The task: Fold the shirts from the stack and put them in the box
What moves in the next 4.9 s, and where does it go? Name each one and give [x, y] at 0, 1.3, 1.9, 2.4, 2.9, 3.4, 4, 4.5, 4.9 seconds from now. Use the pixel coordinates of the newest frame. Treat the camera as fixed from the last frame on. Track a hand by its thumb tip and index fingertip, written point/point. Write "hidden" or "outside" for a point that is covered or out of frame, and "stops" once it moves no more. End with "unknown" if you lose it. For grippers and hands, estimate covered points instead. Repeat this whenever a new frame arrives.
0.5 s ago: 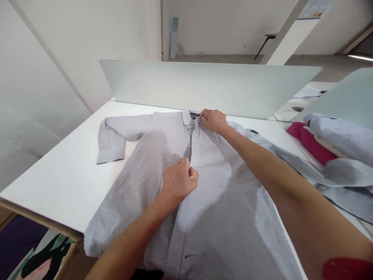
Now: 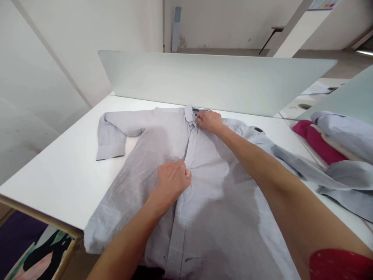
left hand: [182, 169]/[180, 172] [183, 158]/[181, 158] [183, 159]/[182, 161] [220, 178]/[222, 170] [254, 190]/[248, 165] [255, 194]/[251, 170] [222, 153]/[222, 151] [187, 128]/[186, 130] [190, 125]/[189, 127]
right hand: [199, 119]/[197, 119] [199, 196]/[189, 177] [339, 175]/[352, 157] [341, 172]/[330, 163] outside [336, 130]/[341, 119] [268, 156]/[269, 157] stops

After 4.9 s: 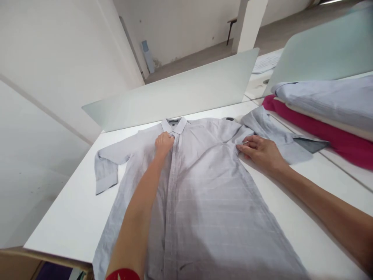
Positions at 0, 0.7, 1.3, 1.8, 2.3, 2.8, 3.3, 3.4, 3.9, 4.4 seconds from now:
light grey long-sleeved collared shirt: [180, 187] [177, 187] [178, 184] [177, 183] [177, 183] [179, 181] stops
left hand: [170, 138]/[170, 139] [173, 138]/[171, 137] [226, 161]/[228, 148] [228, 163]/[227, 152] [242, 183]/[237, 165] [239, 197]/[240, 179] [217, 200]/[213, 177] [212, 191]/[205, 169] [232, 234]/[225, 209] [175, 174]/[175, 175]
right hand: [237, 147]/[241, 145] [237, 147]/[241, 143] [242, 144]/[249, 141] [241, 145]/[237, 137] [246, 143]/[241, 135] [239, 148]/[242, 136] [240, 150]/[242, 139] [240, 150]/[241, 140] stops

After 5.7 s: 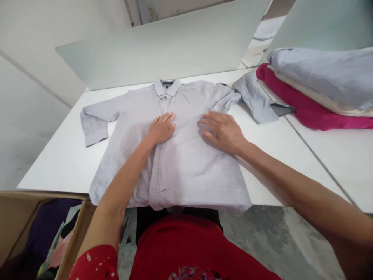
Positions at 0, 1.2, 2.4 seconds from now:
right hand: [203, 131]/[198, 124] [189, 167]/[190, 167] [200, 220]/[185, 208]

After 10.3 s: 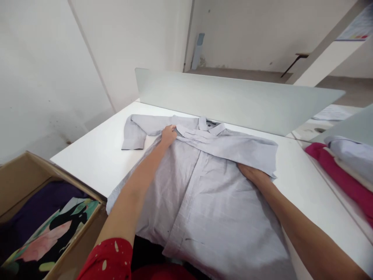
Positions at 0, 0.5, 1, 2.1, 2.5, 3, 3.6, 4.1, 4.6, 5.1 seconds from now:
light grey long-sleeved collared shirt: [195, 180] [198, 180] [195, 178] [196, 180] [197, 179] [199, 179] [198, 179] [193, 174] [204, 178] [194, 174]
left hand: [174, 133]/[178, 126] [173, 133]/[174, 128] [179, 140]/[183, 141] [179, 137]/[178, 132] [130, 136]/[121, 133] [106, 122]/[105, 119] [104, 94]/[103, 91] [116, 79]/[116, 77] unknown

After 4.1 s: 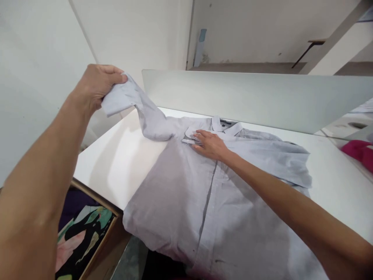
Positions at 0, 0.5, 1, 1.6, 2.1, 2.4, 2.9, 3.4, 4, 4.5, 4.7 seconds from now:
light grey long-sleeved collared shirt: [216, 183] [221, 183] [215, 182] [218, 183] [218, 183] [218, 183] [217, 181] [217, 183] [209, 178] [216, 188] [218, 187]
right hand: [193, 145]/[192, 136] [195, 132]/[192, 126] [191, 127]/[192, 128] [191, 128]/[191, 125] [192, 130]/[190, 125] [193, 129]/[190, 127] [191, 127]/[190, 125] [193, 129]/[190, 128] [182, 133]/[183, 130] [215, 110]/[216, 112] [241, 120]/[245, 127]

